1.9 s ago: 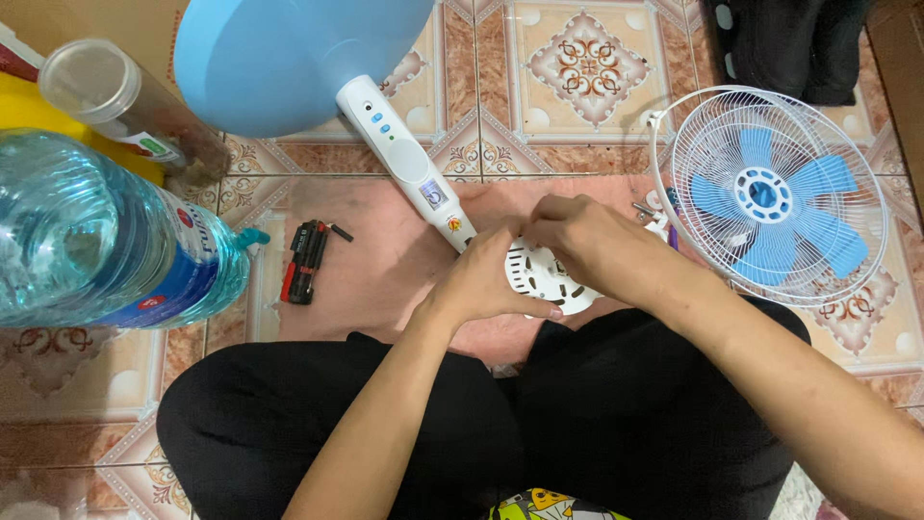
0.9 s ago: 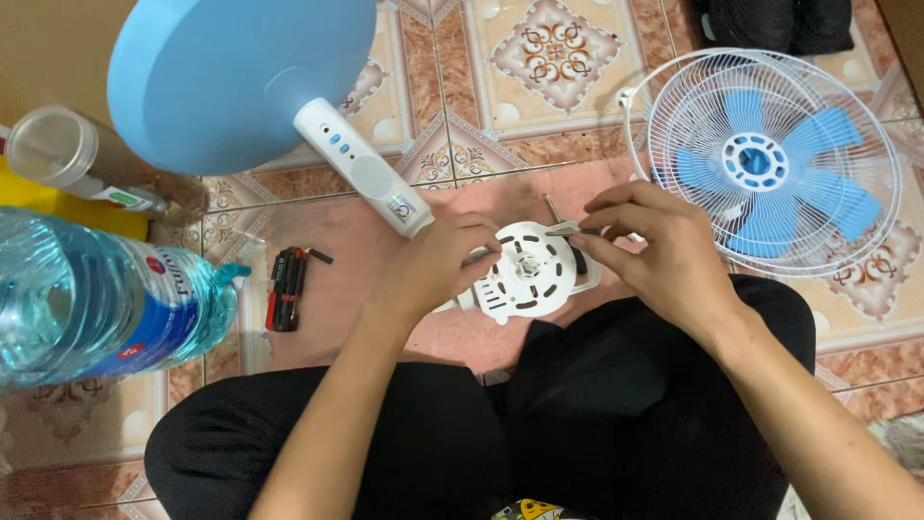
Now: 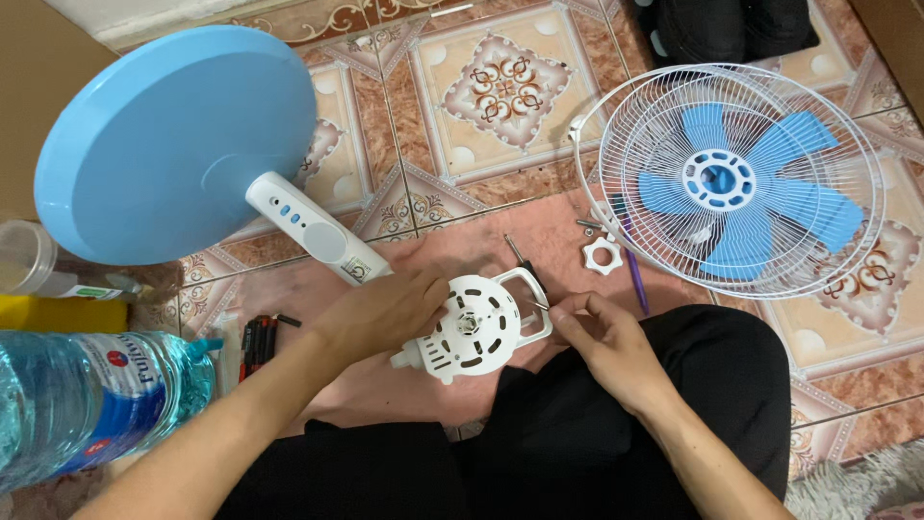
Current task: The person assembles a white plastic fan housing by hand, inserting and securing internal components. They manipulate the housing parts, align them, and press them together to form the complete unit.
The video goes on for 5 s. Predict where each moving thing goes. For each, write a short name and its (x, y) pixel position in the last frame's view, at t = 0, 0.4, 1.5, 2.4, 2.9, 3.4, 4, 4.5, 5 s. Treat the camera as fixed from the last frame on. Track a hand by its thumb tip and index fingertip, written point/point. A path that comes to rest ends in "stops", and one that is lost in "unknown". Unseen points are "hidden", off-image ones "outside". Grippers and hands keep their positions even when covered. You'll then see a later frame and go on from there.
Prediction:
small metal screwdriver bit: (544, 306) (532, 317) (540, 304) (578, 278) (554, 351) (520, 334) (518, 326) (566, 284) hidden
left hand: (425, 329)/(429, 310) (446, 321)/(441, 315) (452, 311)/(440, 296) (430, 273)/(444, 272) (448, 280)/(445, 286) (469, 302)/(475, 299) (596, 215)/(593, 215) (415, 289)/(427, 262) (478, 398)/(460, 297)
right hand: (556, 320)/(548, 316) (552, 328)/(548, 327) (557, 319)/(552, 315) (598, 294)/(588, 304) (566, 358)/(560, 358) (535, 340)/(537, 349) (532, 331)/(534, 335) (583, 301)/(588, 289) (476, 386)/(467, 372)

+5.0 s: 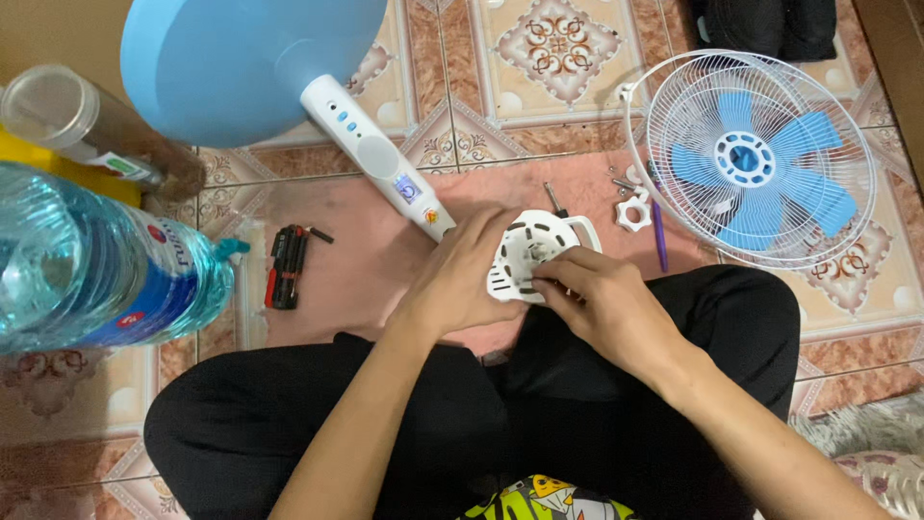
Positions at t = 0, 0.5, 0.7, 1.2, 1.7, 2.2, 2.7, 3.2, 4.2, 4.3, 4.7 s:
white plastic fan motor housing: (531, 256) (533, 252) (530, 252) (531, 251) (538, 261) (536, 267) (533, 267) (530, 265) (531, 274) stops
left hand: (522, 316)/(521, 216) (527, 312)/(518, 262) (531, 310)/(516, 277) (531, 307)/(525, 256) (534, 324)/(536, 209) (537, 322)/(537, 227) (536, 315)/(522, 261) (543, 319)/(524, 258) (531, 265)/(524, 265) (531, 263)/(531, 259) (529, 264)/(531, 261)
right hand: (539, 293)/(530, 280) (535, 286)/(538, 283) (530, 289)/(528, 282) (526, 306)/(530, 294) (588, 268)/(584, 250) (547, 268)/(540, 261) (548, 261)/(554, 262) (540, 257)/(556, 255) (522, 272)/(529, 270) (523, 263)/(540, 252) (535, 257)/(536, 262)

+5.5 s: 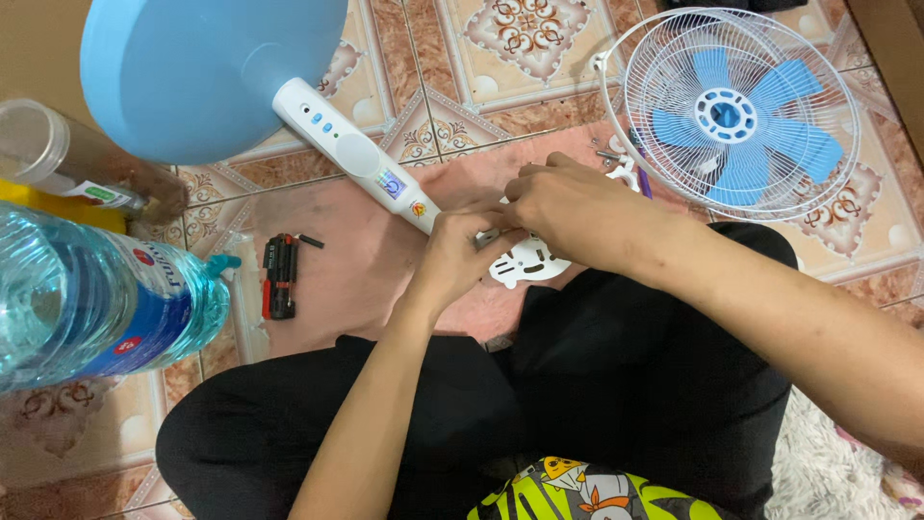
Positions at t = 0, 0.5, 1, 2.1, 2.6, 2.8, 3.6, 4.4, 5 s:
small metal screwdriver bit: hidden hidden hidden hidden (561, 197) (552, 230) hidden hidden hidden
left hand: (529, 236)/(531, 227) (527, 241)/(530, 229) (516, 239)/(523, 226) (541, 300)/(519, 191) (530, 308)/(518, 199) (530, 306)/(516, 200) (541, 306)/(519, 200) (534, 306)/(522, 197) (531, 307)/(520, 197)
right hand: (541, 235)/(537, 237) (528, 235)/(524, 239) (523, 231)/(535, 219) (575, 228)/(573, 222) (582, 202)/(573, 198) (563, 240)/(560, 235) (560, 249)/(559, 250) (550, 262)/(534, 252) (551, 244)/(525, 238)

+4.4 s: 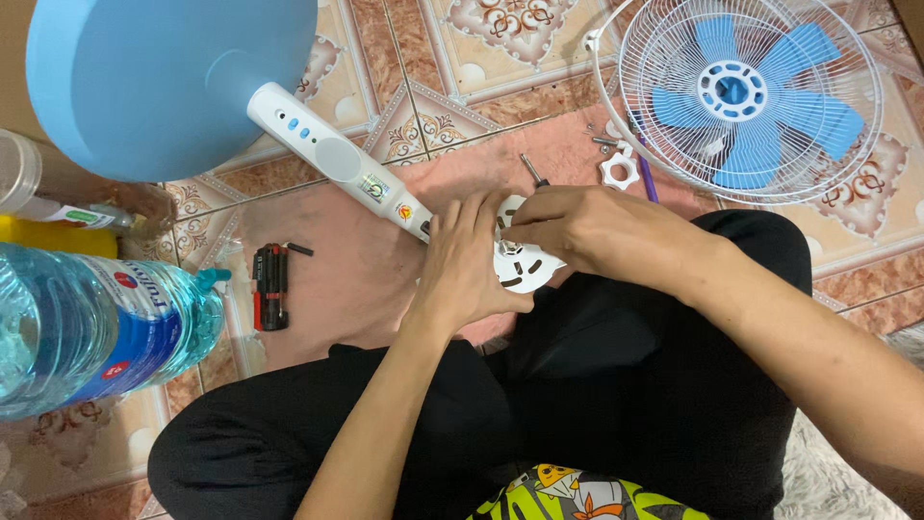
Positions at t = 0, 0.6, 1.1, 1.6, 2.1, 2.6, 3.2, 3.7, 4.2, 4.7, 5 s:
right hand: (535, 268)/(518, 257) (536, 248)/(507, 244) (529, 247)/(524, 240) (544, 237)/(517, 236) (526, 239)/(510, 220) (562, 223)/(510, 204) (545, 228)/(547, 228) (531, 237)/(551, 235) (544, 249)/(553, 257) (536, 245)/(509, 247) (523, 275)/(503, 220)

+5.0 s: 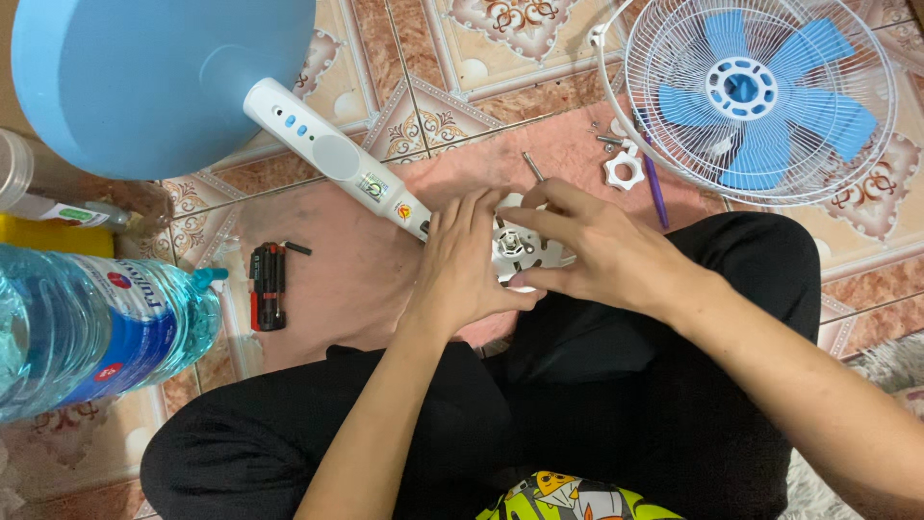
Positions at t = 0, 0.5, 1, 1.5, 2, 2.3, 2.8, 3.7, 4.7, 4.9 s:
white plastic fan motor housing: (518, 246) (520, 246) (520, 253) (528, 263) (526, 269) (519, 288) (508, 297) (512, 313) (523, 237) (535, 231)
left hand: (534, 306)/(507, 198) (532, 309)/(503, 198) (527, 310)/(504, 201) (542, 311)/(512, 208) (547, 317)/(511, 219) (517, 346)/(516, 261) (530, 261)/(519, 228) (520, 243)/(533, 262) (522, 310)/(479, 209) (549, 296)/(497, 196)
right hand: (524, 280)/(504, 223) (557, 197)/(533, 191) (555, 189)/(539, 174) (534, 283)/(549, 255) (540, 279)/(556, 259) (553, 295)/(559, 279) (556, 314)/(544, 286) (526, 352)/(552, 314) (556, 212)/(553, 207) (576, 202)/(565, 203)

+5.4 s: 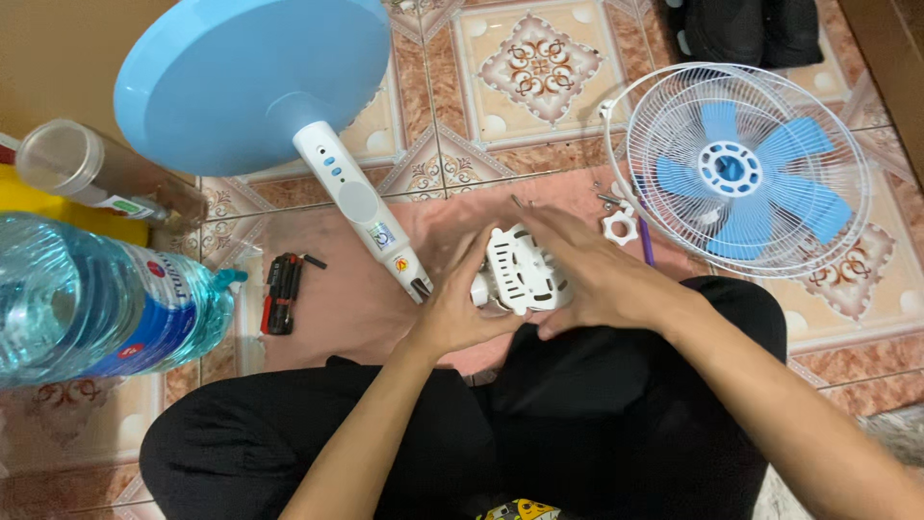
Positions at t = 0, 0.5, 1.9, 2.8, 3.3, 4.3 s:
white plastic fan motor housing: (525, 270) (522, 282) (536, 300) (518, 300) (514, 295) (528, 298)
left hand: (524, 328)/(496, 232) (515, 335)/(503, 242) (523, 279)/(498, 210) (510, 256)/(484, 218) (517, 327)/(491, 217) (536, 346)/(504, 265)
right hand: (546, 348)/(515, 221) (563, 339)/(510, 252) (552, 319)/(559, 241) (542, 341)/(567, 225) (519, 367)/(572, 229) (524, 344)/(565, 257)

